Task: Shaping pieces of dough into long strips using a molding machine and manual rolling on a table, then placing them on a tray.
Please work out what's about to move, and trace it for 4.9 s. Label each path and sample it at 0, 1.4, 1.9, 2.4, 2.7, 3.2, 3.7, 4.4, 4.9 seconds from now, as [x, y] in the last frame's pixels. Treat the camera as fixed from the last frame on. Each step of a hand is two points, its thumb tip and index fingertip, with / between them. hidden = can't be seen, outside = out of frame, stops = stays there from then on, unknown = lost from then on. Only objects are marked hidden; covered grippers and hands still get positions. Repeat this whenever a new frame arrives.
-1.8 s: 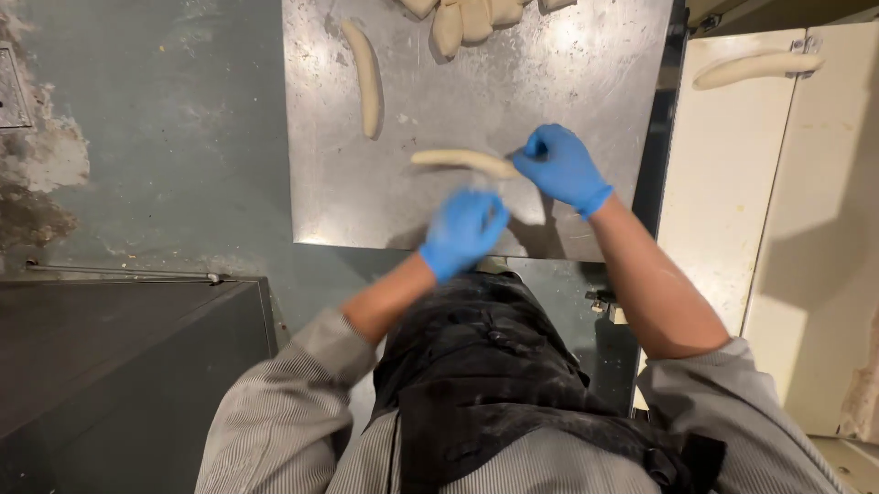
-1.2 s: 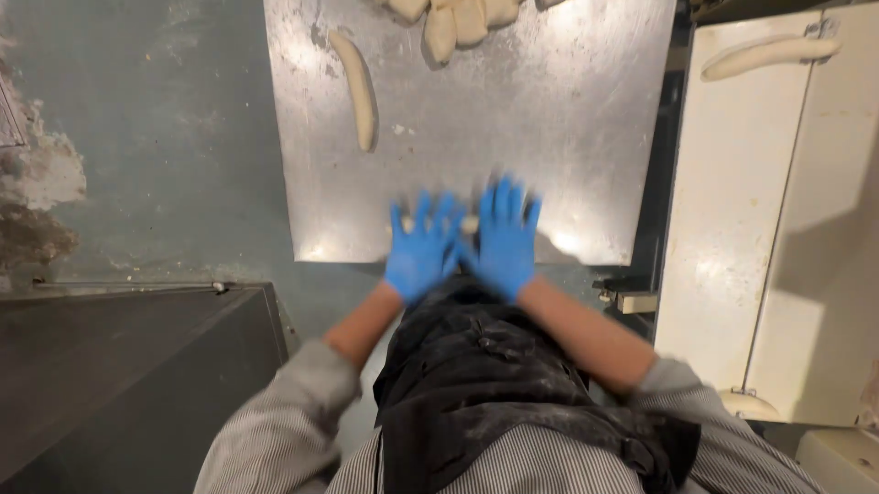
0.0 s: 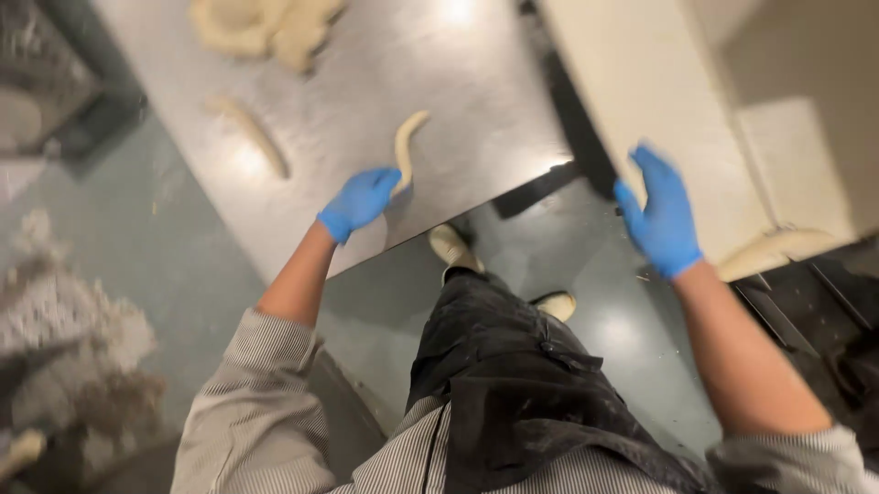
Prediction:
long dough strip: [404, 145] outside outside hidden hidden hidden hidden hidden hidden
long dough strip: [254, 134] [254, 134] [254, 134] [254, 134] [254, 134] [254, 134] [153, 112] [274, 55] [296, 103]
left hand: [400, 179]/[402, 186] [822, 329]/[813, 324] [674, 311]/[666, 313] [334, 217]/[360, 219] [312, 242]/[324, 210] [317, 253]/[350, 250] [259, 139]/[246, 142] [335, 127]/[330, 104] [392, 210]/[368, 153]
right hand: [615, 190]/[631, 156] outside outside [769, 388]/[745, 372] [682, 363]/[673, 345] [515, 292]/[517, 277] [375, 186]/[382, 176] [293, 64]/[299, 29] [370, 178]/[376, 135]

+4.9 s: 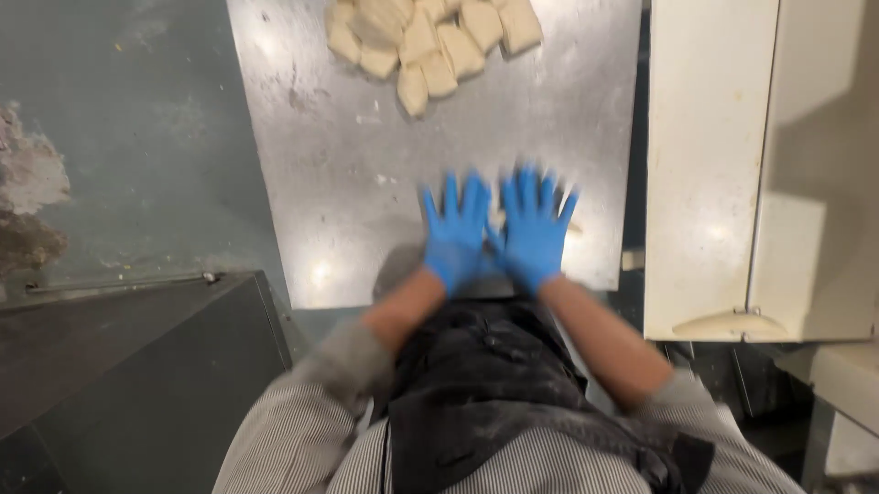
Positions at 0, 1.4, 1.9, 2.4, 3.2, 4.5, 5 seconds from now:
long dough strip: [497, 220] [529, 159] [564, 242] outside outside hidden hidden
dough piece: [519, 27] [519, 27] [519, 27] [519, 27] [519, 27] [519, 27] [419, 182]
left hand: [505, 273]/[489, 200] [491, 187]/[491, 154] [559, 252]/[549, 245] outside outside outside/[525, 477] outside/[402, 462]
right hand: [488, 232]/[506, 185] [643, 168]/[687, 119] [703, 414]/[729, 393] outside outside [628, 366]/[620, 351] [400, 195]/[406, 166]

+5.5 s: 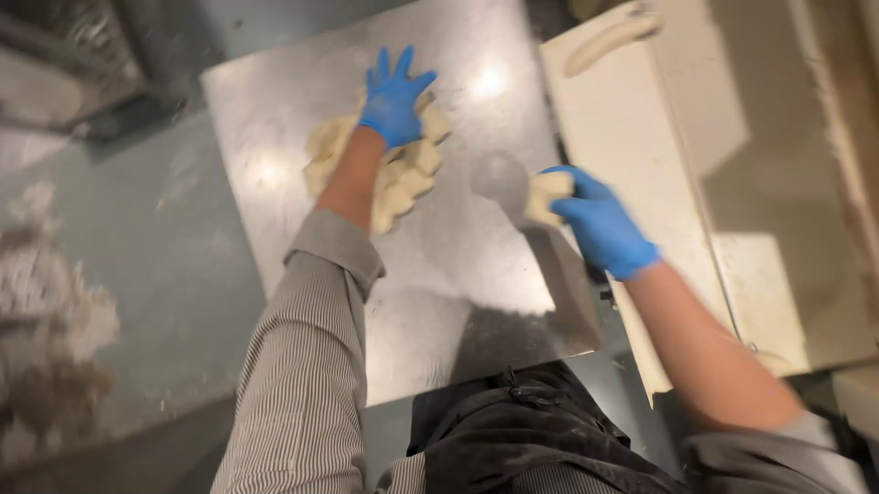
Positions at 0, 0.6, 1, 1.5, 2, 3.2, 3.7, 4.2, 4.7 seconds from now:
dough piece: [420, 102] [454, 108] [509, 230] outside hidden hidden hidden hidden hidden
small dough piece: hidden hidden hidden [458, 225] [487, 271] hidden hidden hidden hidden
dough piece: hidden [616, 288] [616, 288] [616, 288] [616, 288] [361, 168] outside outside outside
dough piece: hidden hidden [473, 203] [473, 203] [473, 203] [473, 203] [473, 203] [473, 203] [356, 107]
left hand: [415, 115]/[429, 75] [450, 132]/[460, 110] [490, 242]/[498, 211] [471, 225]/[457, 186] [484, 271]/[483, 262] [349, 162]/[330, 158] [481, 322]/[486, 292] [519, 331]/[523, 297] [346, 97]/[319, 65]

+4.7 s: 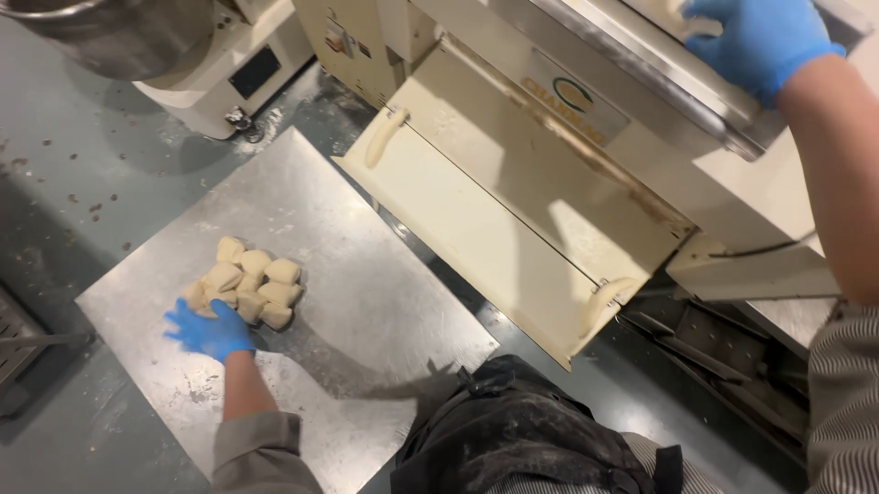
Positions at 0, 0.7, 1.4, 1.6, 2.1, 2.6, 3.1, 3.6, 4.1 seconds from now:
dough piece: hidden hidden hidden hidden hidden [437, 139] [437, 139] [437, 139] [397, 160]
dough piece: [227, 307] [221, 327] [463, 113] hidden hidden hidden hidden hidden hidden
dough piece: [195, 294] [195, 294] [205, 329] [192, 334] [175, 258] [236, 248] [476, 98] hidden hidden
dough piece: hidden hidden hidden [177, 203] [177, 203] [177, 203] [274, 238] [281, 314] [267, 276]
left hand: [217, 308]/[184, 307] [237, 325]/[217, 328] [237, 315]/[192, 321] [203, 330]/[174, 341] [195, 252]/[176, 259] [259, 259]/[238, 251] [315, 253]/[268, 247] [268, 317]/[274, 308] [249, 306]/[239, 312]
right hand: [695, 33]/[702, 16] [530, 241]/[521, 227] [496, 130]/[484, 101] unknown

